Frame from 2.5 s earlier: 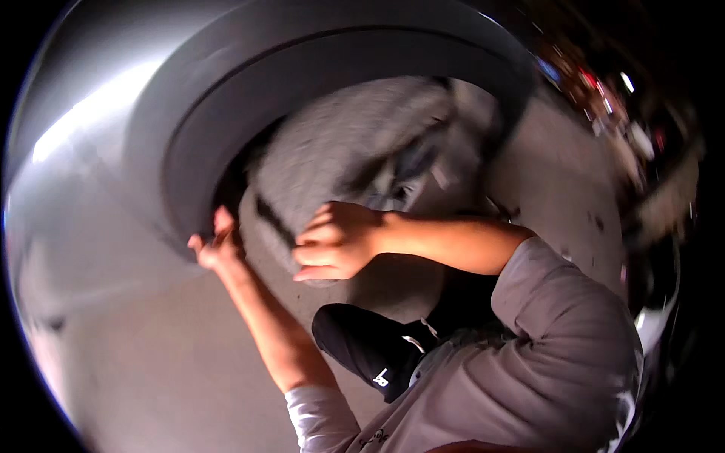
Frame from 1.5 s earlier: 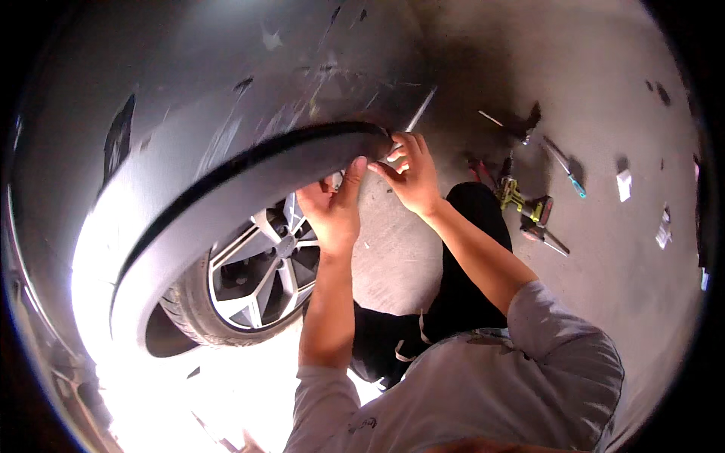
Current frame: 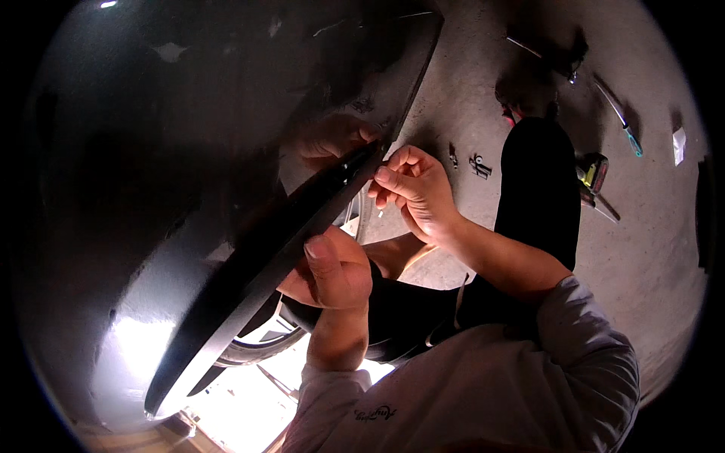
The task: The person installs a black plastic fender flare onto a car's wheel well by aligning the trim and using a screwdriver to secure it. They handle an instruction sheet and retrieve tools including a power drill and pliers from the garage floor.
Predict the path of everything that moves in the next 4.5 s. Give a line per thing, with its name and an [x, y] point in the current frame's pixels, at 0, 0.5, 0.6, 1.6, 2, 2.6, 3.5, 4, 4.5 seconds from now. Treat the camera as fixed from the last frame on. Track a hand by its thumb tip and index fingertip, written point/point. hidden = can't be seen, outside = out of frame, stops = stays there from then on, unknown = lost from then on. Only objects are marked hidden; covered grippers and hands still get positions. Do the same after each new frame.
black plastic fender flare: [244, 283] [274, 276] [279, 279] [258, 291] [239, 300] [274, 310] [238, 305] [228, 312] [237, 315]
left hand: [309, 239]/[262, 224] [307, 276]/[289, 209] [301, 273]/[299, 203] [342, 210]/[299, 185] [345, 197]/[297, 189] [345, 229]/[343, 205] [346, 213]/[310, 195] [346, 215]/[306, 194] [354, 214]/[309, 191]
right hand: [381, 170]/[386, 170] [387, 174]/[399, 183] [386, 175]/[392, 181] [380, 171]/[394, 179] [376, 173]/[388, 177] [386, 180]/[396, 182] [380, 173]/[391, 178] stops

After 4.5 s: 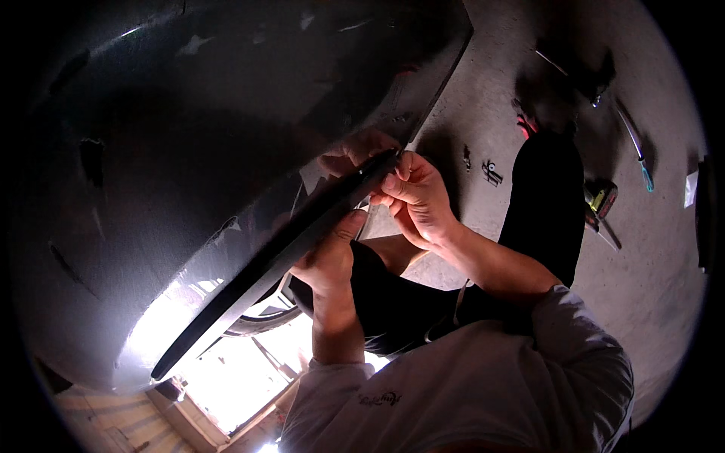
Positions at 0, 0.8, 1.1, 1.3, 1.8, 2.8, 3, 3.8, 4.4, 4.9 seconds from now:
black plastic fender flare: [244, 289] [268, 291] [268, 292] [274, 292] [302, 291] [267, 289] [258, 277] [281, 297] stops
left hand: [361, 210]/[322, 186] [354, 258]/[327, 214] [357, 250]/[329, 210] [353, 263]/[335, 215] [358, 241]/[328, 213] [366, 231]/[347, 198] [374, 214]/[347, 182] [369, 237]/[330, 226] [353, 225]/[319, 214] [368, 206]/[332, 195]
right hand: [390, 176]/[402, 177] [410, 187]/[417, 192] [413, 191]/[414, 191] [409, 191]/[419, 192] [395, 184]/[406, 180] [403, 181]/[411, 193] [403, 180]/[415, 191] [411, 175]/[416, 186] [392, 183]/[411, 188] [394, 184]/[411, 187]

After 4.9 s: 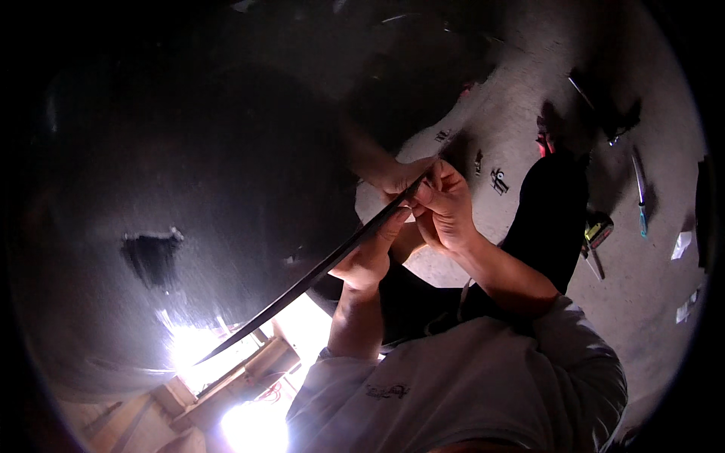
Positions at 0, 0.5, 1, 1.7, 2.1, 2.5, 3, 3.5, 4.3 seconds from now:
black plastic fender flare: [297, 290] [285, 288] [266, 265] [261, 247] [260, 249] [265, 252] [268, 258] [274, 241] [262, 249]
left hand: [395, 207]/[362, 192] [395, 210]/[357, 191] [346, 216]/[312, 206] [333, 197]/[303, 182] [350, 188]/[329, 176] [366, 184]/[343, 167] [358, 189]/[317, 171] [323, 205]/[318, 205] [319, 202]/[307, 199]
right hand: [423, 189]/[437, 193] [418, 189]/[434, 199] [410, 176]/[422, 185] [410, 163]/[380, 156] [412, 162]/[382, 158] [404, 158]/[384, 187] [432, 286]/[436, 265] [407, 303]/[408, 285] [413, 290]/[418, 274]

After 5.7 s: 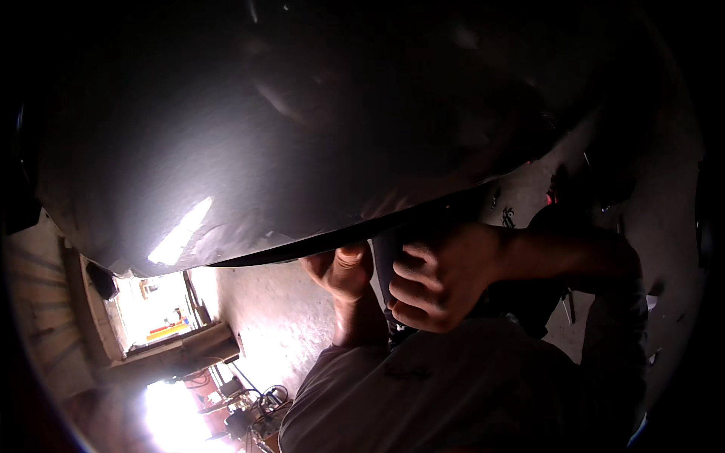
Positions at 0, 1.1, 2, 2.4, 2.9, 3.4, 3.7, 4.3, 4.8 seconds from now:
black plastic fender flare: [312, 246] [293, 241] [246, 221] [238, 217] [236, 249] [290, 220] [295, 213] [233, 220] [210, 214]
left hand: [345, 261]/[319, 215] [370, 238]/[338, 209] [429, 201]/[410, 177] [403, 197]/[384, 165] [248, 249]/[288, 235] [245, 243]/[272, 233] [243, 252]/[263, 228] [393, 196]/[352, 173] [382, 182]/[354, 168]
right hand: [409, 291]/[428, 288] [404, 278]/[427, 274] [345, 401]/[343, 392] [327, 326]/[330, 323] [378, 299]/[365, 287] [445, 330]/[438, 322] [433, 255]/[444, 245] [377, 343]/[397, 340] [289, 317]/[287, 305]

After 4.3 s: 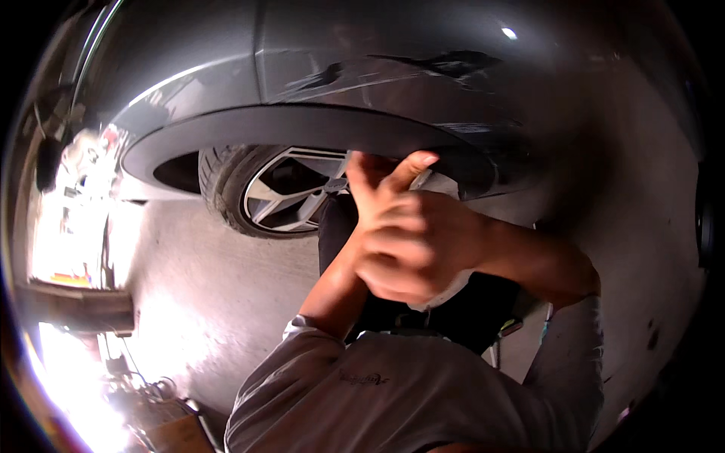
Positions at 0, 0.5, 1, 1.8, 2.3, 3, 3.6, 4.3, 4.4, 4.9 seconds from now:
black plastic fender flare: [278, 122] [241, 117] [239, 115] [281, 129] [306, 116] [498, 129] [549, 118] [347, 32] [340, 30] [302, 58]
left hand: [428, 151]/[399, 129] [418, 143]/[400, 127] [418, 163]/[416, 147] [461, 181]/[450, 172] [467, 186]/[453, 177] [482, 197]/[469, 190] [478, 201]/[469, 188] [471, 188]/[463, 165] [475, 188]/[463, 168] [476, 188]/[466, 171]
right hand: [381, 276]/[407, 268] [286, 236]/[292, 220] [268, 252]/[267, 244] [455, 227]/[462, 230] [450, 235]/[459, 238] [482, 210]/[491, 208] [499, 192]/[509, 194] [479, 186]/[469, 183] [478, 189]/[467, 180] [475, 192]/[458, 170]

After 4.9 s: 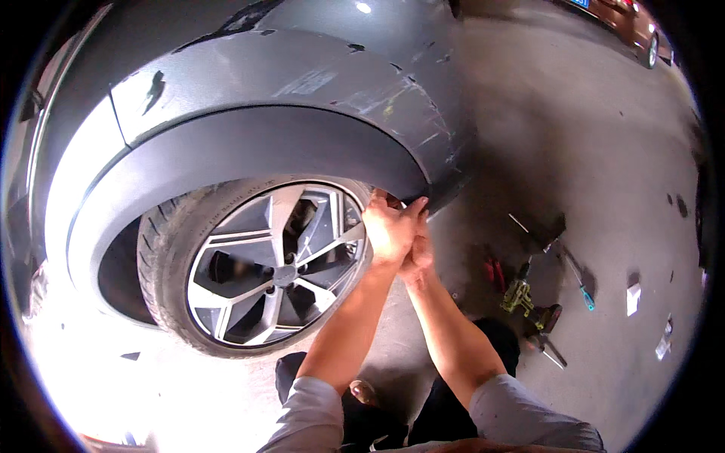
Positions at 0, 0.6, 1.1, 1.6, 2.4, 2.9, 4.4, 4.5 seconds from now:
black plastic fender flare: [204, 147] [195, 154] [181, 166] [163, 190] [135, 210] [116, 231] [135, 223] [140, 218]
left hand: [420, 201]/[401, 191] [422, 204]/[403, 188] [197, 171]/[196, 166] [208, 158]/[185, 155] [114, 224]/[130, 217] [95, 254]/[108, 244] [137, 317]/[143, 298] [142, 319]/[149, 299]
right hand: [426, 210]/[397, 200] [434, 210]/[407, 198] [434, 206]/[413, 211] [298, 137]/[298, 155] [189, 272]/[223, 214] [134, 282]/[129, 261] [109, 294]/[100, 293] [109, 294]/[100, 293]

